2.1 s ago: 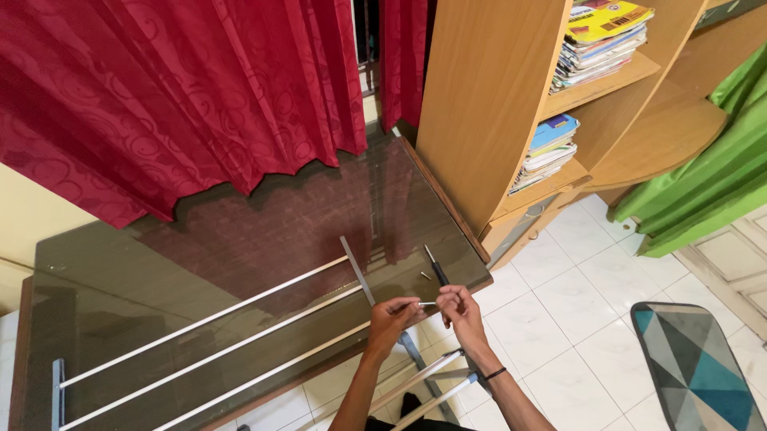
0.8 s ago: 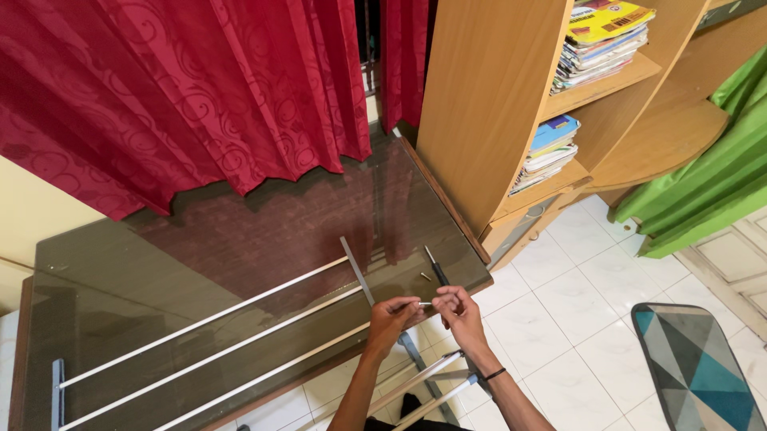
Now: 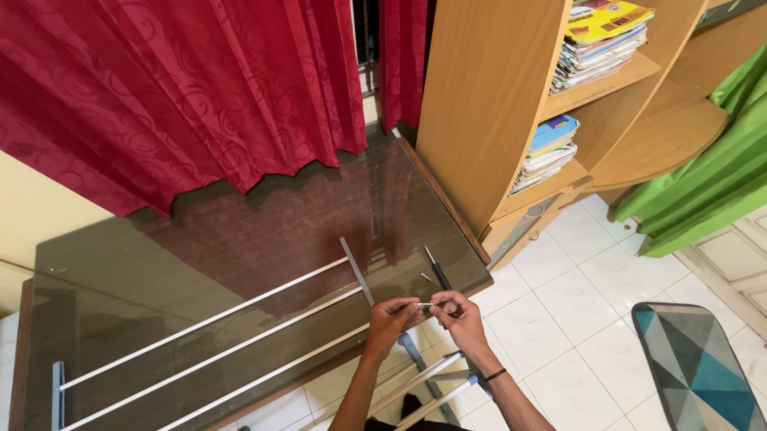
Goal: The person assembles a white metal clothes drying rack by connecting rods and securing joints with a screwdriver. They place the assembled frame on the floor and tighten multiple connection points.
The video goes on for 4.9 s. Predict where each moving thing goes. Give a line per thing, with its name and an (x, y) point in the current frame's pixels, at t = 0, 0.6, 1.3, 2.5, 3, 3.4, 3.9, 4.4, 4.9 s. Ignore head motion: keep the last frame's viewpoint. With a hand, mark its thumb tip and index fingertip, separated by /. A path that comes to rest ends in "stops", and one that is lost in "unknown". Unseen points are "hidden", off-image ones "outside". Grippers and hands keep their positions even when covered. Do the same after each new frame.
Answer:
small silver screw: (425, 304) (425, 305) (424, 307) hidden (425, 278) (425, 277) (428, 274) (434, 267) (435, 266)
left hand: (413, 305)/(418, 301) (414, 306)/(419, 302) (415, 306)/(419, 303) (421, 287)/(423, 286) (429, 285)/(425, 272) (428, 284)/(425, 270) (431, 283)/(428, 267) (439, 274)/(435, 259) (438, 274)/(434, 261)
right hand: (431, 309)/(432, 300) (431, 307)/(430, 304) (437, 306)/(430, 309) (439, 289)/(438, 285) (436, 287)/(436, 283) (435, 281)/(433, 278) (451, 278)/(449, 273) (454, 279)/(448, 269) (452, 278)/(442, 262)

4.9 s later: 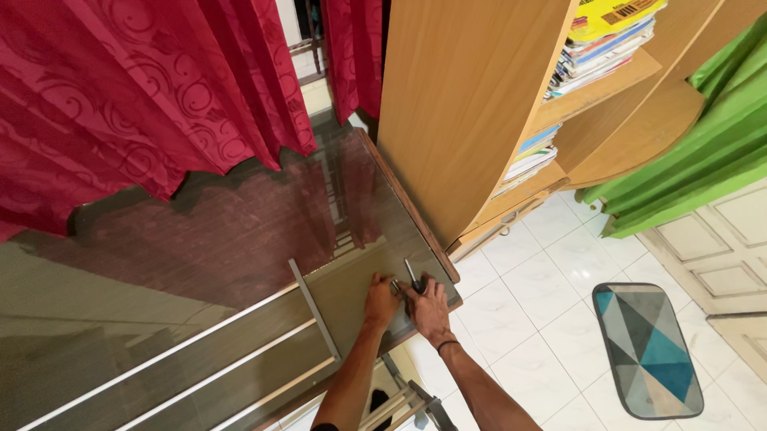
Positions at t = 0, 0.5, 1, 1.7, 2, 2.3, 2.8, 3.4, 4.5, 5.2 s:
white drying rack frame with grey ends: (395, 405) (395, 405) (395, 405) (395, 405) outside outside outside outside outside outside
left hand: (399, 293)/(394, 277) (401, 293)/(393, 274) (401, 293)/(393, 276) (395, 356)/(391, 345) (410, 411)/(408, 399) outside outside outside outside outside
right hand: (412, 303)/(401, 284) (421, 299)/(417, 281) (418, 303)/(416, 289) (439, 348)/(433, 341) (447, 383)/(437, 384) (448, 398)/(443, 386) (450, 423)/(444, 405) outside/(443, 409) outside outside

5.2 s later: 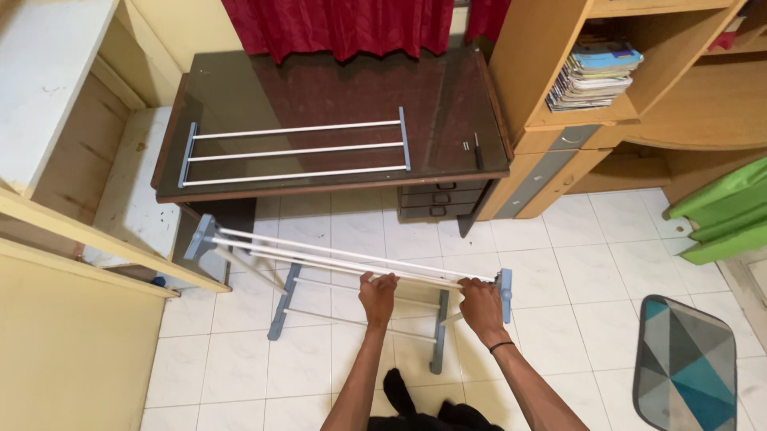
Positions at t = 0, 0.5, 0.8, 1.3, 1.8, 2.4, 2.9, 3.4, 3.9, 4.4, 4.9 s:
white drying rack frame with grey ends: (354, 278) (383, 313) (379, 345) (378, 372) (379, 379) (397, 380) (395, 381) (395, 390) (365, 383) (342, 370) (296, 352)
left hand: (391, 279)/(373, 269) (432, 329)/(399, 311) (452, 375)/(407, 354) (446, 420)/(400, 388) outside/(400, 409) outside/(420, 413) outside/(400, 422) outside outside/(340, 413) outside/(319, 397) (251, 413)/(248, 384)
right hand: (468, 298)/(461, 285) (497, 366)/(492, 357) (494, 418)/(494, 413) (466, 417)/(466, 403) outside outside outside outside outside outside (348, 342)/(345, 319)

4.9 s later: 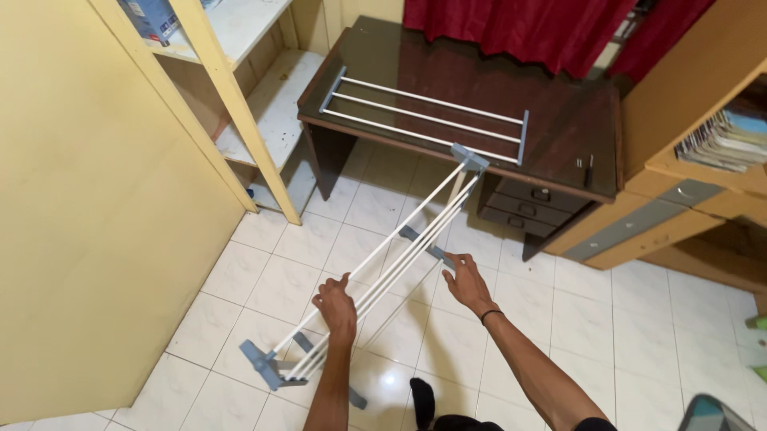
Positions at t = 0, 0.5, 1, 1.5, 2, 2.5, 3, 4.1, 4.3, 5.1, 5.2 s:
white drying rack frame with grey ends: (383, 273) (363, 252) (348, 222) (371, 192) (399, 174) (413, 172) (415, 172) (422, 177) (422, 173) (432, 177) (433, 174)
left hand: (342, 298)/(347, 274) (336, 266)/(333, 257) (311, 227)/(315, 222) (334, 185)/(339, 182) (354, 159)/(364, 156) (369, 153)/(380, 150) (377, 157)/(384, 155) (389, 156)/(394, 145) (441, 173)/(449, 167) (553, 198)/(549, 201) (554, 200)/(548, 201)
right hand: (445, 271)/(447, 254) (404, 220)/(401, 200) (399, 186)/(395, 183) (427, 178)/(423, 174) (450, 170)/(445, 167) (463, 167)/(457, 165) (469, 167)/(463, 164) (536, 203)/(545, 193) (551, 216)/(568, 209) (556, 214)/(556, 209) (555, 213)/(557, 208)

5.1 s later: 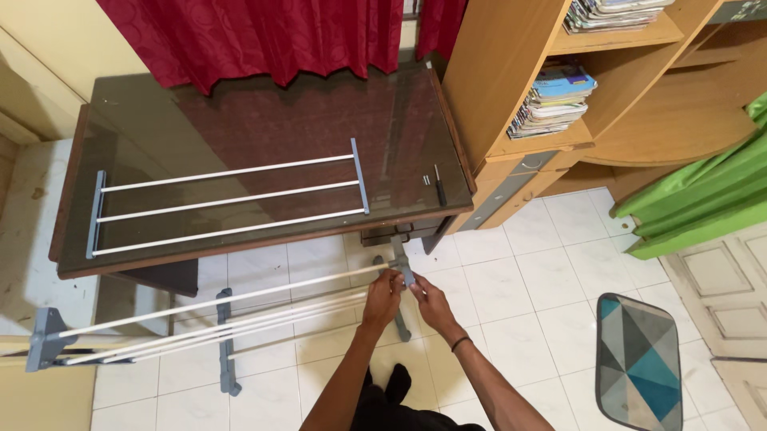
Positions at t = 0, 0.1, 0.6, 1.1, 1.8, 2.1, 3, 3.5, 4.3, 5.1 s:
white drying rack frame with grey ends: (258, 317) (256, 315) (248, 318) (256, 313) (261, 322) (261, 322) (251, 327) stops
black-handled screwdriver: (440, 187) (440, 187) (440, 187) (440, 187) (440, 192) (450, 195) (442, 298) (440, 294) stops
left hand: (401, 276)/(400, 276) (404, 278)/(399, 278) (405, 281)/(400, 282) (411, 299)/(395, 290) (396, 310)/(394, 302) (397, 302)/(398, 296) stops
right hand: (413, 284)/(412, 272) (412, 286)/(412, 273) (413, 293)/(414, 280) (450, 236)/(450, 225) (432, 201)/(433, 195) (449, 202)/(453, 188) (438, 303)/(434, 299) (439, 299)/(434, 297) (438, 302)/(431, 299) (438, 295)/(433, 294)

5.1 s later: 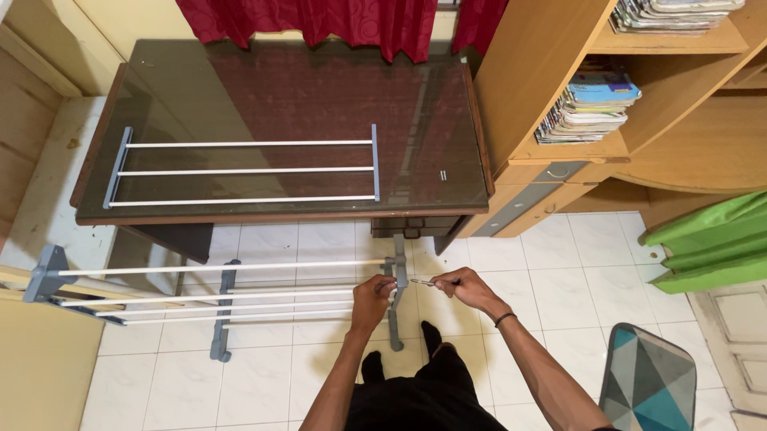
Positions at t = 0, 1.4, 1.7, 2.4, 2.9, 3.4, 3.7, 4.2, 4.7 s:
right hand: (436, 284)/(432, 283) (433, 283)/(430, 291) (434, 287)/(438, 296) (435, 293)/(435, 281) (436, 291)/(440, 282) (442, 284)/(439, 276) (445, 279)/(443, 285) (445, 278)/(440, 273) (444, 282)/(441, 269)

